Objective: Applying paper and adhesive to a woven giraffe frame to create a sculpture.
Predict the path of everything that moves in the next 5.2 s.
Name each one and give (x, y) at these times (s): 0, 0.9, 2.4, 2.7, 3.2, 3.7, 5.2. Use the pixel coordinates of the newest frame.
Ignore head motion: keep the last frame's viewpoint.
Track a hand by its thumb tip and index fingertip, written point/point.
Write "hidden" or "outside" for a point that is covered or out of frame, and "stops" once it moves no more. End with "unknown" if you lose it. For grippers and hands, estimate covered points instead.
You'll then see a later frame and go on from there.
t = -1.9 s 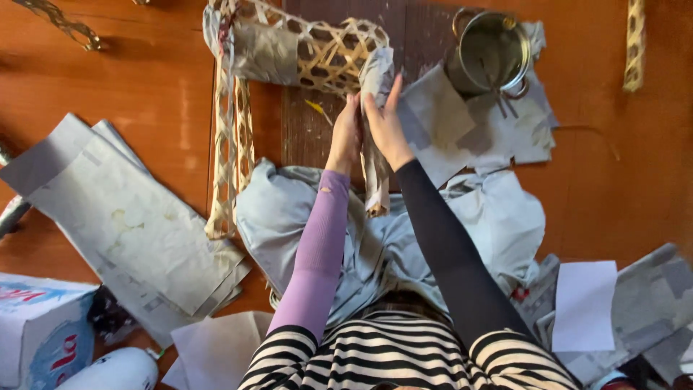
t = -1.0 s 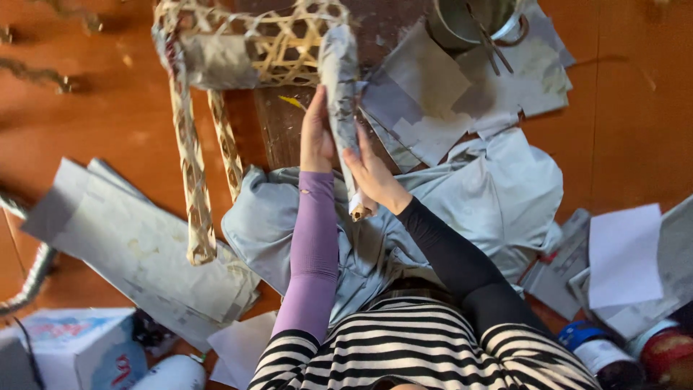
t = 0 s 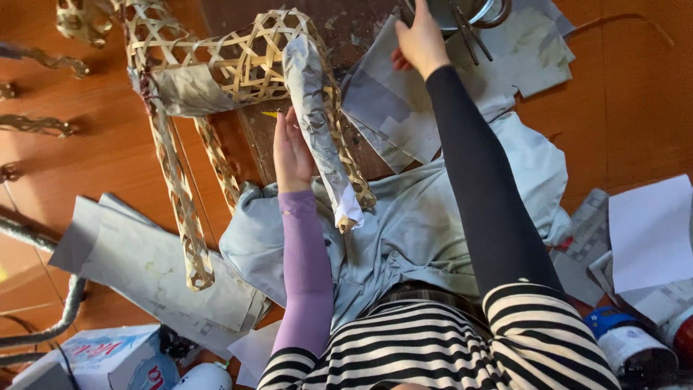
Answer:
woven bamboo giraffe frame: (220, 76) (204, 85) (207, 101) (173, 126) (113, 91) stops
grey patterned paper sheet: (398, 95) (398, 95) (398, 95) (398, 95) (363, 105) (342, 106) (346, 111)
glue applicator sticks: (470, 35) (470, 35) (470, 35) (470, 35) (470, 35) (470, 35) (332, 182)
left hand: (277, 115)/(303, 101) (325, 164)/(316, 144) (345, 156)/(348, 149) (273, 128)/(294, 122) (354, 151)/(358, 144) (342, 145)/(352, 146) (341, 144)/(348, 143)
right hand: (397, 25)/outside (323, 94)/(321, 87) (295, 72)/(314, 38) (376, 133)/(389, 103) (368, 148)/(366, 132) (358, 144)/(366, 113) (379, 206)/(366, 185)

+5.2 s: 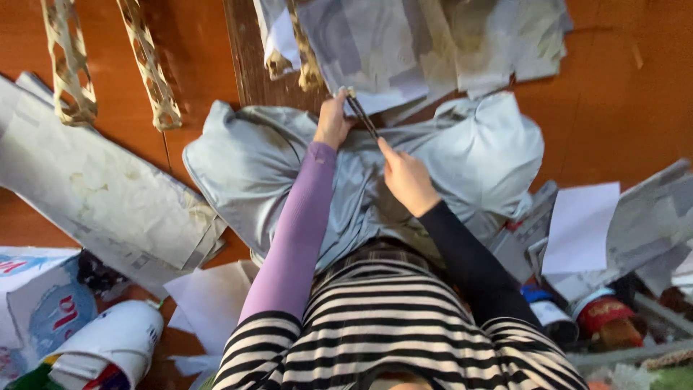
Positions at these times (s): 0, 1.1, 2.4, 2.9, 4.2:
grey patterned paper sheet: (366, 52) (390, 25) (383, 43) (384, 45) (286, 46)
glue applicator sticks: (364, 117) (339, 26) (374, 73) (379, 131) outside
left hand: (345, 92)/(352, 93) (337, 88)/(343, 89) (333, 93)/(340, 90) (339, 90)/(348, 89) (353, 66)/(371, 73)
right hand: (388, 160)/(379, 135) (363, 63)/(361, 45) (393, 128)/(388, 95) (412, 177)/(396, 151) (364, 36)/(367, 40)

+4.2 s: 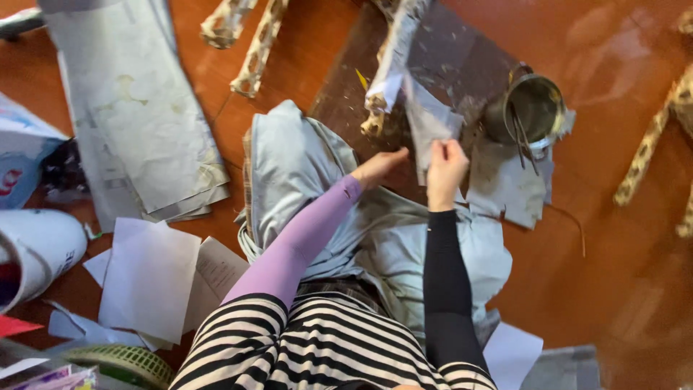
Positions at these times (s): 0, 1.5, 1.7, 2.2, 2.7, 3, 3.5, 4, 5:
woven bamboo giraffe frame: (271, 27) outside outside outside outside (457, 26) (460, 27) (421, 24) (403, 25)
grey patterned paper sheet: (431, 125) (499, 185) (489, 190) (472, 195) (462, 211) (478, 224) (444, 171) (387, 115) (367, 120)
left hand: (408, 154)/(416, 167) (317, 27)/(312, 14) (405, 19)/(403, 21) (445, 17)/outside (444, 116)/(432, 85) (447, 157)/(444, 133) (382, 155)/(397, 145) (356, 45)/(352, 29) (364, 59)/(360, 29)
right hand: (436, 142)/(436, 146) (501, 215)/(507, 222) (492, 220)/(504, 226) (483, 225)/(495, 229) (468, 234)/(485, 232) (477, 261)/(492, 251) (423, 97)/(436, 99) (358, 29)/(371, 33) (362, 97)/(377, 62)

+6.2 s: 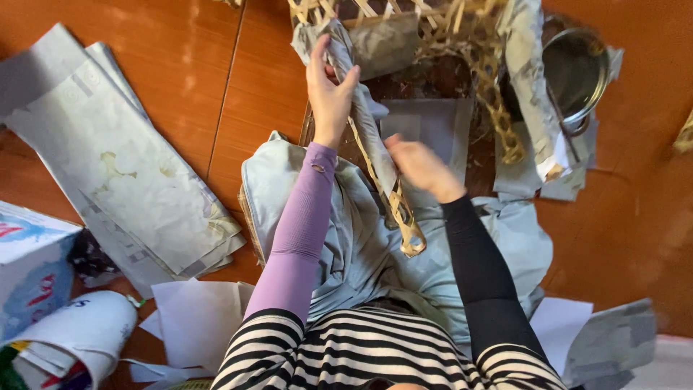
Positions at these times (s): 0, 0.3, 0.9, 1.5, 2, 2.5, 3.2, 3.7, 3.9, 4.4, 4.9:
woven bamboo giraffe frame: (417, 30) (426, 32) (433, 37) (429, 34) (418, 29) (414, 24) outside outside outside outside outside
grey patterned paper sheet: (363, 114) (359, 114) (360, 113) (354, 70) (346, 68) (352, 88) outside (404, 37) (402, 54) stops
grey patterned paper sheet: (428, 135) (428, 135) (428, 135) (428, 135) (428, 135) (428, 135) (428, 135) (416, 138) (415, 142) (405, 135) (426, 105)
glue applicator sticks: (566, 125) (566, 125) (566, 125) (566, 125) (566, 125) (566, 125) (566, 125) (566, 125) (566, 125) (566, 125) (563, 96)
left hand: (355, 70)/(324, 36) (356, 69)/(327, 35) (359, 69)/(326, 40) (380, 145)/(388, 138) (371, 90)/(343, 75) (341, 61)/(360, 82) (349, 96)/(356, 80) (358, 84)/(376, 76) (330, 64)/(360, 69) (372, 143)/(361, 139) (382, 123)/(387, 104)
right hand: (396, 141)/(388, 146) (403, 128)/(350, 144) (396, 113)/(377, 95) (345, 123)/(351, 95) (367, 154)/(376, 129) (375, 163)/(378, 137) (451, 123)/(429, 73) (386, 176)/(401, 148) (378, 175)/(396, 148) (438, 132)/(457, 114) (539, 117)/(539, 117)

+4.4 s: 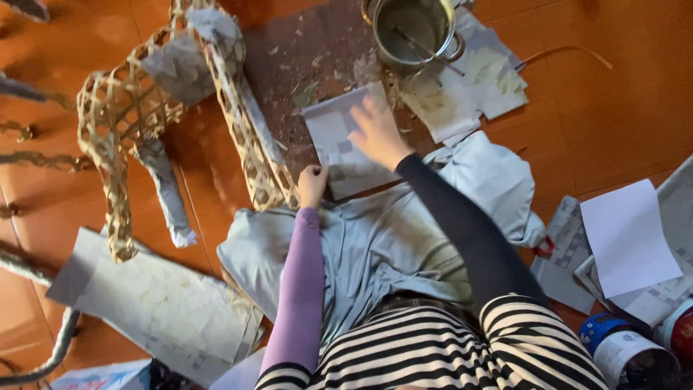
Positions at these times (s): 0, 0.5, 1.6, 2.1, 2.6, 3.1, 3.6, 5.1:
grey patterned paper sheet: (352, 141) (334, 111) (328, 114) (324, 117) (321, 118) (317, 120) (324, 120) (324, 127)
glue applicator sticks: (428, 52) (420, 26) (289, 132) (344, 174) (372, 152) (334, 93) (353, 120) (406, 78)
left hand: (329, 166)/(321, 168) (312, 149)/(304, 134) (321, 152)/(323, 155) (318, 156)/(321, 158) (312, 158)/(317, 154) (308, 160)/(314, 155) (312, 157)/(318, 153) (237, 136)/(266, 127)
right hand: (355, 125)/(361, 101) (436, 48)/(437, 47) (336, 152)/(322, 134) (390, 210)/(381, 188) (396, 180)/(390, 159) (358, 126)/(354, 106) (367, 150)/(364, 150) (362, 143)/(351, 143)

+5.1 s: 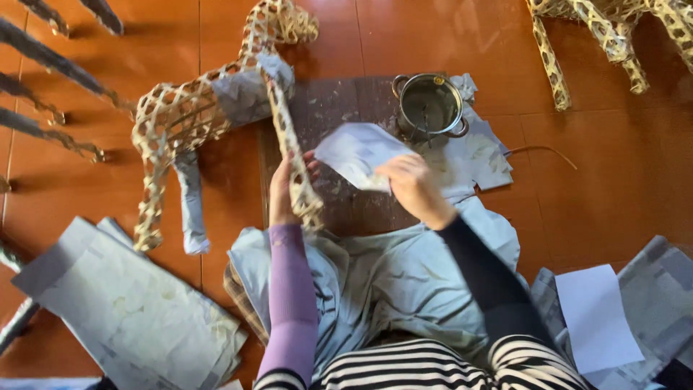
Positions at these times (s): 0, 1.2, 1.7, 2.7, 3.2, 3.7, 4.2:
woven bamboo giraffe frame: (217, 103) (278, 124) (278, 124) (265, 130) (267, 133) (269, 133) (278, 125)
grey patterned paper sheet: (363, 155) (334, 176) (333, 169) (325, 197) (335, 179) (345, 179) (343, 146)
left hand: (278, 155)/(303, 152) (288, 178)/(295, 176) (288, 177)/(291, 178) (342, 124)/(328, 104) (337, 134)/(318, 96) (341, 131)/(323, 98) (330, 172)/(330, 164)
right hand: (390, 174)/(381, 173) (340, 100)/(350, 108) (345, 78)/(353, 88) (317, 150)/(353, 116) (350, 223)/(354, 200) (368, 185)/(331, 179) (339, 167)/(343, 149)

